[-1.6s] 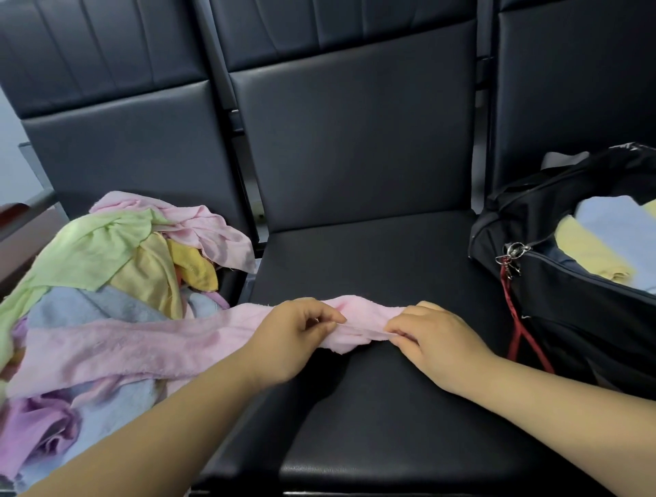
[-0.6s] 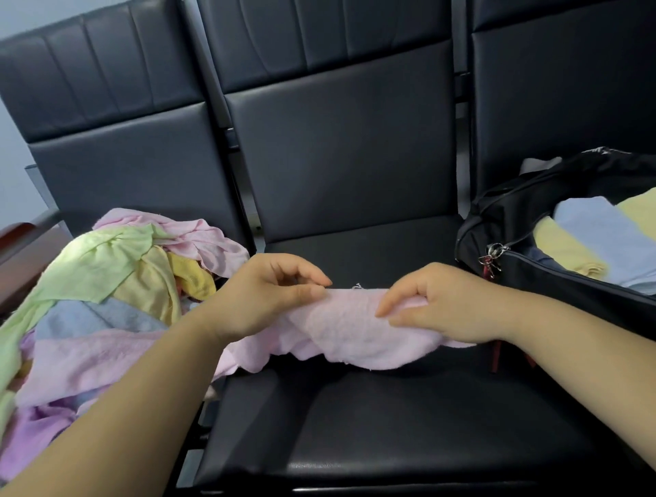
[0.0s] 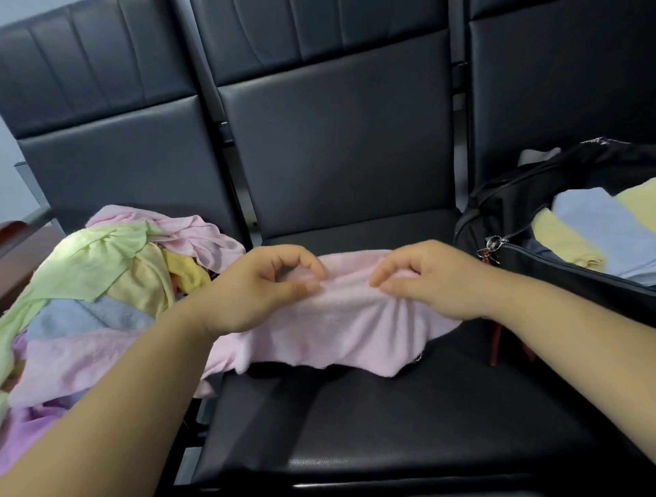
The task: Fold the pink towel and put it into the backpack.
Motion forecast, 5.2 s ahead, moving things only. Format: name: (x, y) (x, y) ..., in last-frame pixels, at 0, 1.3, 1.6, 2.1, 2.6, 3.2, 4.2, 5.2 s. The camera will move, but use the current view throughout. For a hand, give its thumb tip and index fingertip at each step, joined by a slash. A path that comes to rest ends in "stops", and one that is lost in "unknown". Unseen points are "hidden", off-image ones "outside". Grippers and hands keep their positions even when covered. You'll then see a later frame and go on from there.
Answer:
pink towel: (333, 318) (361, 313) (384, 342) (386, 371) (363, 354) (373, 332) (326, 269) (341, 298)
left hand: (318, 285)/(324, 282) (315, 257)/(330, 264) (353, 290)/(359, 287) (329, 275)/(340, 278) (302, 261)/(325, 270) (265, 254)/(291, 255) (183, 138)/(220, 123) (259, 299)/(277, 282)
right hand: (380, 287)/(370, 288) (393, 276)/(395, 269) (423, 277)/(421, 277) (425, 328)/(419, 325) (417, 356)/(408, 349) (424, 271)/(407, 270) (391, 108)/(341, 116) (419, 280)/(385, 268)

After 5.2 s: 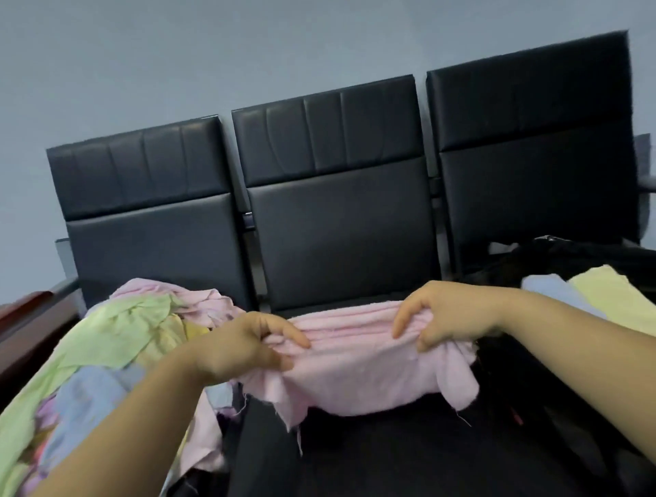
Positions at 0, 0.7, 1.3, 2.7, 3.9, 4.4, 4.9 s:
pink towel: (359, 364) (376, 417) (377, 460) (378, 466) (378, 469) (374, 461) (373, 461)
left hand: (289, 365)/(306, 350) (313, 402)/(332, 395) (302, 437)/(320, 425) (280, 390)/(285, 390) (284, 386)/(283, 386) (281, 373)/(273, 377) (271, 379)/(268, 384)
right hand: (419, 349)/(393, 339) (424, 395)/(400, 392) (425, 431)/(400, 418) (415, 377)/(409, 372) (425, 370)/(413, 357) (427, 361)/(414, 353) (422, 377)/(415, 374)

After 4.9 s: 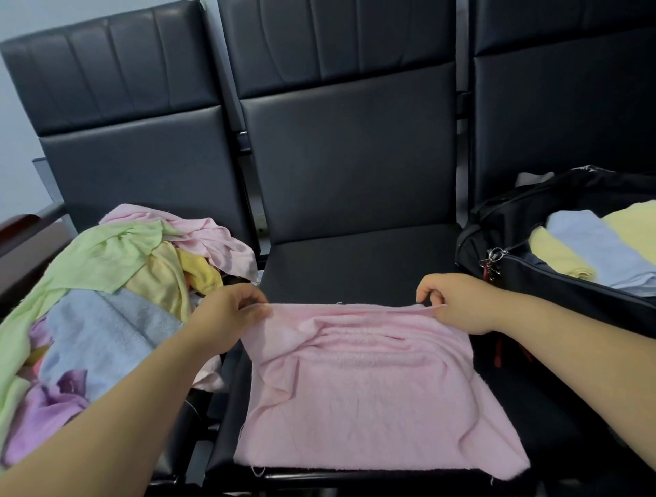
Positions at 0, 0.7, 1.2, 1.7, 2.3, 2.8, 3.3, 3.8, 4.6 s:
pink towel: (371, 387) (370, 391) (369, 387) (369, 381) (351, 306) (330, 110) (366, 342) (359, 327) (369, 328)
left hand: (267, 307)/(264, 312) (261, 320)/(260, 321) (263, 315)/(261, 315) (258, 304)/(261, 301) (245, 238)/(250, 236) (197, 75)/(203, 70) (256, 314)/(261, 313) (271, 295)/(271, 284) (336, 315)/(328, 298)
right hand: (428, 311)/(421, 307) (429, 313)/(428, 311) (426, 314)/(422, 309) (436, 297)/(432, 294) (433, 219)/(429, 214) (456, 39)/(446, 29) (466, 305)/(453, 298) (424, 260)/(420, 250) (419, 345)/(404, 337)

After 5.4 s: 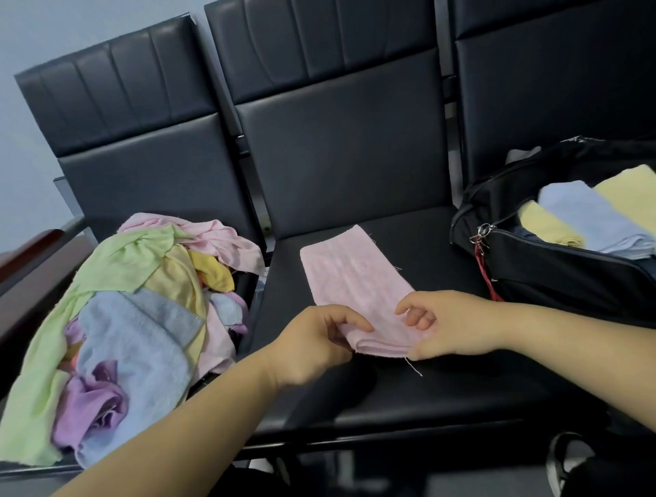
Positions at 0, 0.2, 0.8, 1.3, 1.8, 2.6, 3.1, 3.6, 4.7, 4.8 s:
pink towel: (359, 290) (358, 285) (370, 338) (366, 326) (360, 319) (376, 324) (375, 321) (378, 333) (550, 236) (589, 229)
left hand: (349, 359)/(370, 334) (356, 332)/(362, 327) (314, 305)/(312, 304) (314, 295)/(313, 280) (344, 369)/(348, 330) (330, 314)/(335, 306) (335, 307)/(335, 294) (342, 326)/(351, 307) (503, 219)/(526, 192) (541, 210)/(564, 183)
right hand: (411, 358)/(394, 318) (409, 352)/(392, 318) (404, 294)/(394, 289) (396, 284)/(393, 266) (396, 343)/(375, 329) (408, 310)/(395, 294) (400, 292)/(396, 281) (397, 322)/(374, 327) (581, 233)/(553, 210) (627, 223)/(592, 199)

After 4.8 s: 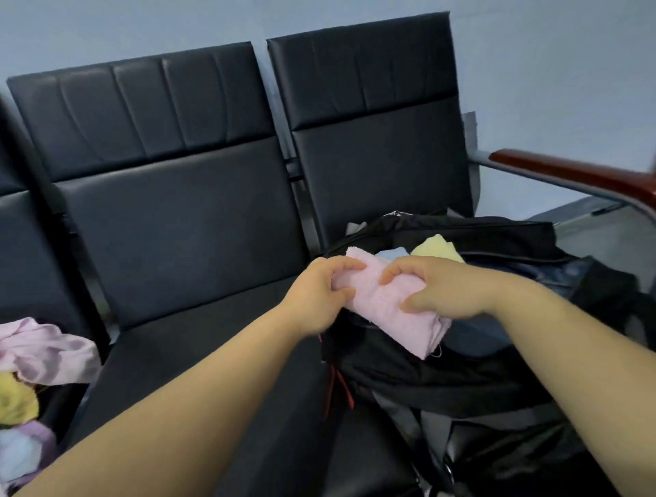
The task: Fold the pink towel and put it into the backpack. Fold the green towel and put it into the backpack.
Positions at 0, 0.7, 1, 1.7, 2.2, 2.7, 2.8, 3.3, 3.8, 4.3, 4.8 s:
pink towel: (392, 302) (485, 271) (477, 261) (484, 257) (484, 257) hidden hidden hidden hidden hidden hidden
light green towel: outside outside outside outside outside outside outside outside outside (120, 448) (181, 441)
left hand: (351, 291)/(364, 266) (459, 290)/(457, 272) (456, 293)/(454, 273) (403, 278)/(397, 247) (81, 365)/(73, 325) outside outside outside outside (98, 426)/(109, 418) (186, 376)/(197, 361)
right hand: (402, 303)/(379, 282) (497, 271)/(489, 253) (482, 264)/(473, 255) (440, 267)/(445, 251) (146, 355)/(154, 307) outside outside outside outside (230, 403)/(220, 409) (230, 396)/(229, 386)

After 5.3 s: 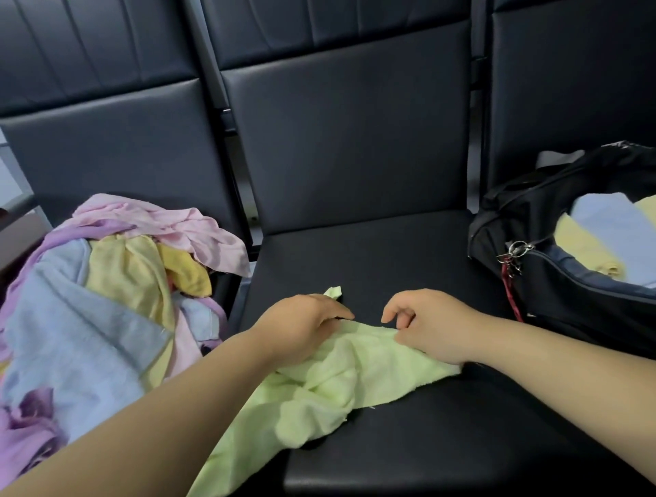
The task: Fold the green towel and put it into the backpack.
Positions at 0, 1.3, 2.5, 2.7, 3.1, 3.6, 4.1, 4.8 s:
light green towel: (318, 384) (323, 354) (329, 355) (335, 343) (333, 347) (338, 328) (404, 214) (395, 291)
left hand: (339, 317)/(353, 312) (327, 271)/(329, 276) (330, 317)/(336, 304) (314, 262)/(329, 272) (341, 299)/(349, 289) (346, 251)/(355, 246) outside (178, 184)/(203, 154)
right hand: (400, 332)/(385, 326) (407, 297)/(400, 290) (392, 285)/(386, 290) (389, 256)/(379, 261) (406, 249)/(395, 256) (415, 244)/(406, 246) (553, 61)/(523, 18) (570, 131)/(541, 94)

